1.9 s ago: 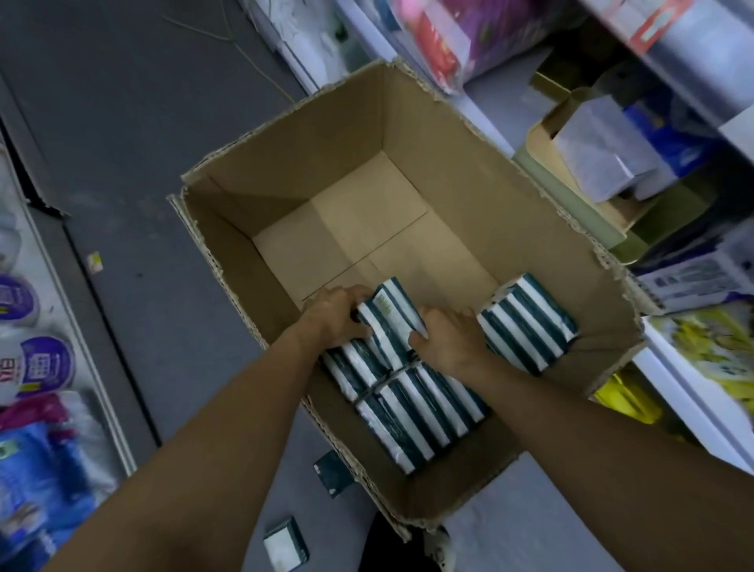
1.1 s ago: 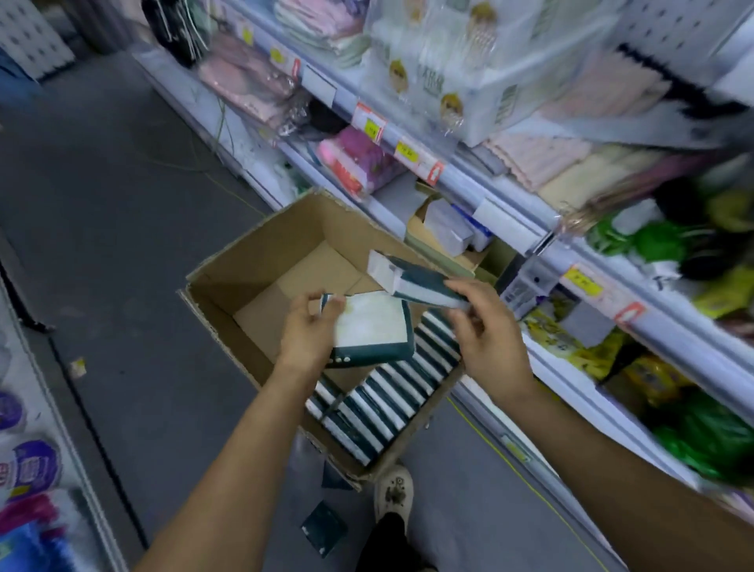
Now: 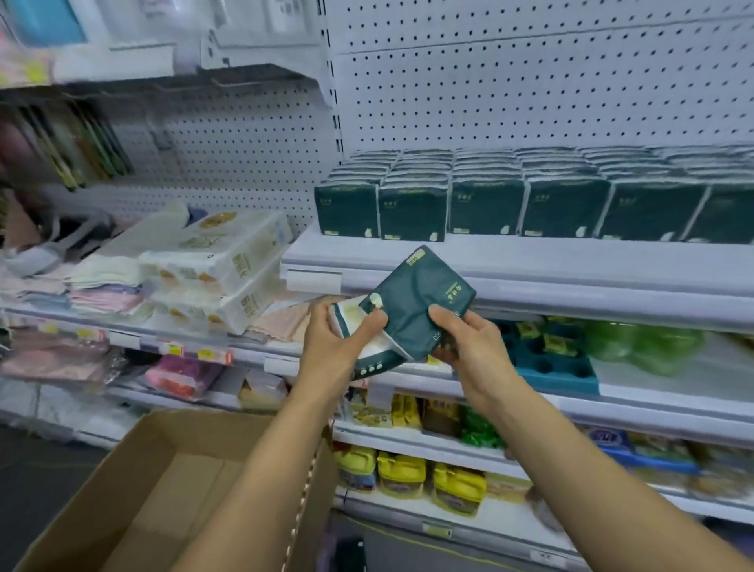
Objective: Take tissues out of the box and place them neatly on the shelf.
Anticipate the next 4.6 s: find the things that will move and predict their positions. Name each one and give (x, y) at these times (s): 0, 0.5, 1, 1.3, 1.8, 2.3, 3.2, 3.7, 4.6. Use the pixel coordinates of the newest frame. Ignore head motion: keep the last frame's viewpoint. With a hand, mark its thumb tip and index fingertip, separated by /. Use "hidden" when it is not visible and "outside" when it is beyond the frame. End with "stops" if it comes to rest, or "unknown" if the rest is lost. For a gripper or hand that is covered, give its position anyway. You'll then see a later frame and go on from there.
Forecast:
dark green tissue pack: (421, 301) (493, 202) (479, 219) (475, 216) (489, 211) stops
dark green tissue pack: (368, 340) (424, 263) (430, 252) (432, 252) (469, 240) (530, 232) (576, 228) (559, 228) (555, 218)
left hand: (383, 316)/(355, 307) (420, 234)/(392, 216) (420, 221)/(399, 209) (411, 212)/(404, 212) (424, 177)/(454, 198) (520, 212)/(507, 211) (495, 222)/(506, 170) (496, 226)/(504, 178) (485, 288)/(460, 242)
right hand: (429, 309)/(425, 307) (503, 188)/(521, 168) (484, 226)/(484, 194) (481, 217)/(482, 184) (498, 232)/(501, 206) (566, 217)/(572, 206) (604, 228)/(630, 224) (589, 219)/(617, 229) (527, 285)/(531, 242)

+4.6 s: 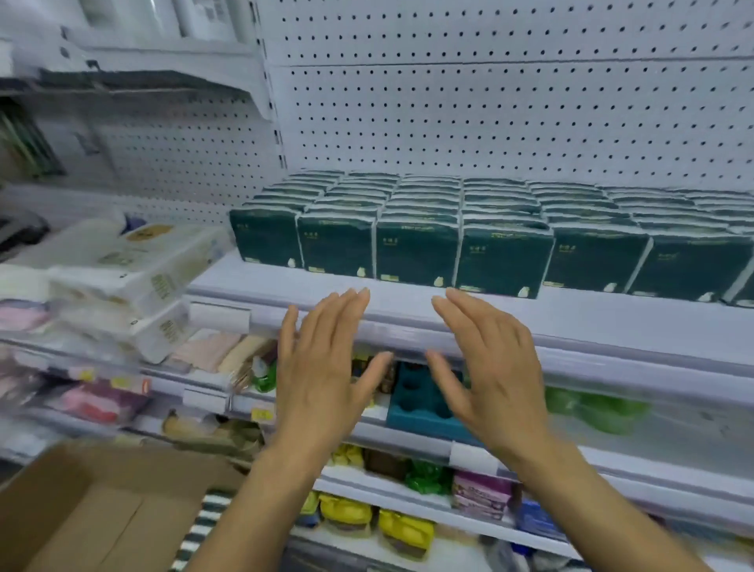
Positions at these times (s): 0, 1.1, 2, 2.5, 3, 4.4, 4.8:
dark green tissue pack: hidden outside outside (82, 514) (220, 483) (622, 286) (605, 268)
dark green tissue pack: hidden outside outside (67, 553) (202, 535) (498, 299) (518, 308)
left hand: (386, 349)/(362, 292) outside outside (31, 530)/(26, 540) (182, 472)/(211, 469) (517, 257)/(508, 262) (533, 250)/(536, 265)
right hand: (434, 349)/(440, 298) outside outside (78, 521)/(119, 490) (233, 457)/(232, 467) (650, 286)/(668, 296) (630, 280)/(659, 272)

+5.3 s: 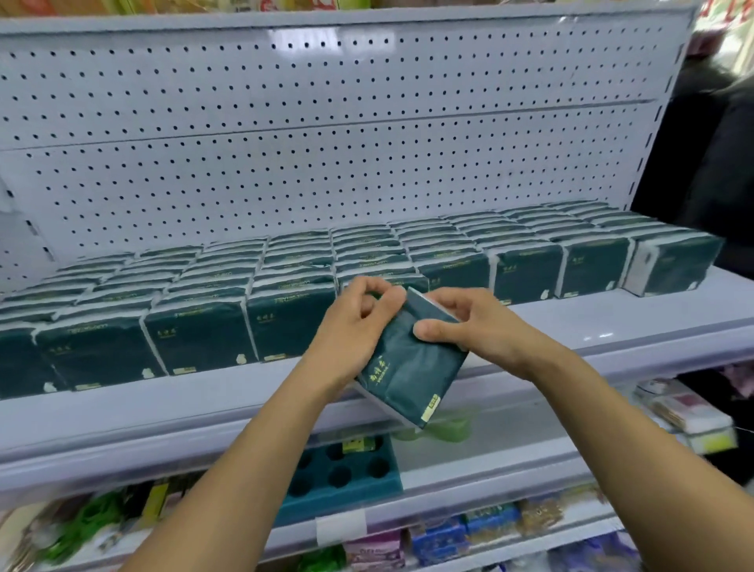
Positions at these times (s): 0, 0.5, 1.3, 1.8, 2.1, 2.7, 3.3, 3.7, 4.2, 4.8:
dark green tissue pack: (412, 357) (477, 303) (462, 296) stops
left hand: (402, 288)/(397, 293) (397, 329)/(374, 261) (396, 314)/(366, 257) (354, 444)/(319, 393) outside outside outside outside outside outside
right hand: (412, 327)/(406, 312) (497, 294)/(508, 294) (493, 291)/(508, 263) (410, 428)/(401, 377) outside/(198, 530) outside outside outside outside outside

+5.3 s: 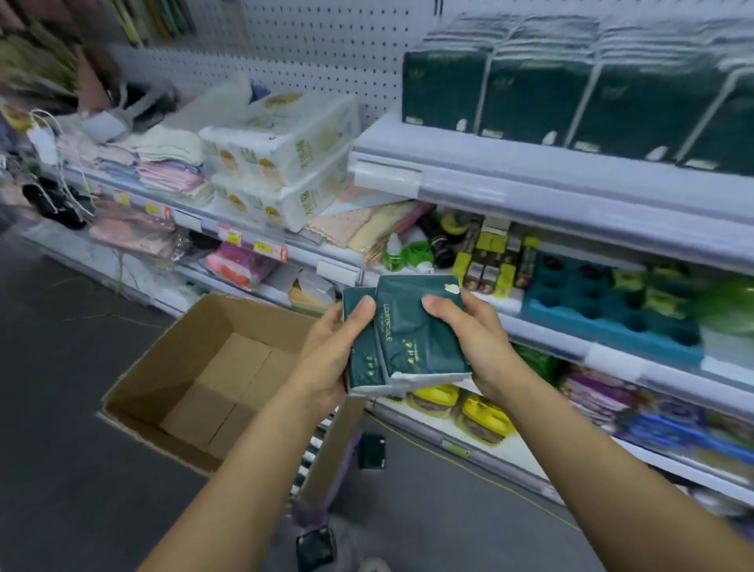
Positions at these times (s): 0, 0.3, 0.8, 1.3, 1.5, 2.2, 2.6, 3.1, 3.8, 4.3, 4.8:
dark green tissue pack: (422, 327) (686, 353) outside outside outside outside stops
dark green tissue pack: (364, 344) (598, 390) outside outside outside outside outside outside outside outside outside
left hand: (374, 306)/(380, 303) (607, 330)/(586, 319) outside outside outside outside outside outside outside outside outside
right hand: (424, 300)/(423, 294) (686, 328)/(690, 321) outside outside outside outside outside outside outside outside outside

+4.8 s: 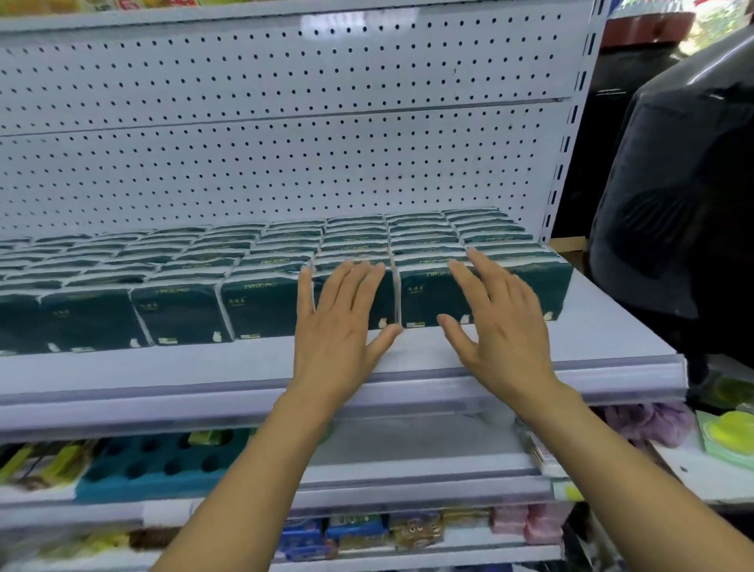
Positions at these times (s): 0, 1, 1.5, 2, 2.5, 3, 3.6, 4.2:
left hand: (397, 318)/(373, 266) outside outside outside outside outside outside outside
right hand: (445, 311)/(459, 262) outside outside outside outside outside outside outside

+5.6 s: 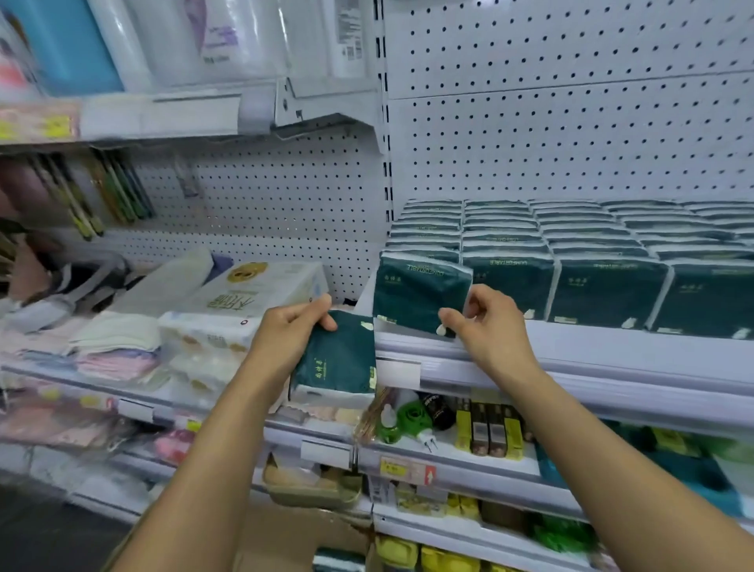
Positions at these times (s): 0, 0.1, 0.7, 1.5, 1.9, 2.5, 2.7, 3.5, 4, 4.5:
dark green tissue pack: (336, 359) (330, 355) (358, 354) (517, 305) (508, 297) (508, 299) (508, 299) hidden hidden hidden
left hand: (331, 294)/(335, 327) (320, 292)/(323, 324) (344, 328)/(371, 282) (425, 298)/(370, 249) (424, 294)/(382, 249) (430, 315)/(378, 257) (419, 379)/(376, 313) outside outside outside
right hand: (442, 307)/(468, 319) (437, 305)/(460, 317) (447, 292)/(466, 294) (536, 307)/(551, 320) (526, 299)/(561, 297) (529, 337)/(556, 298) (484, 383)/(496, 334) outside/(334, 559) outside outside

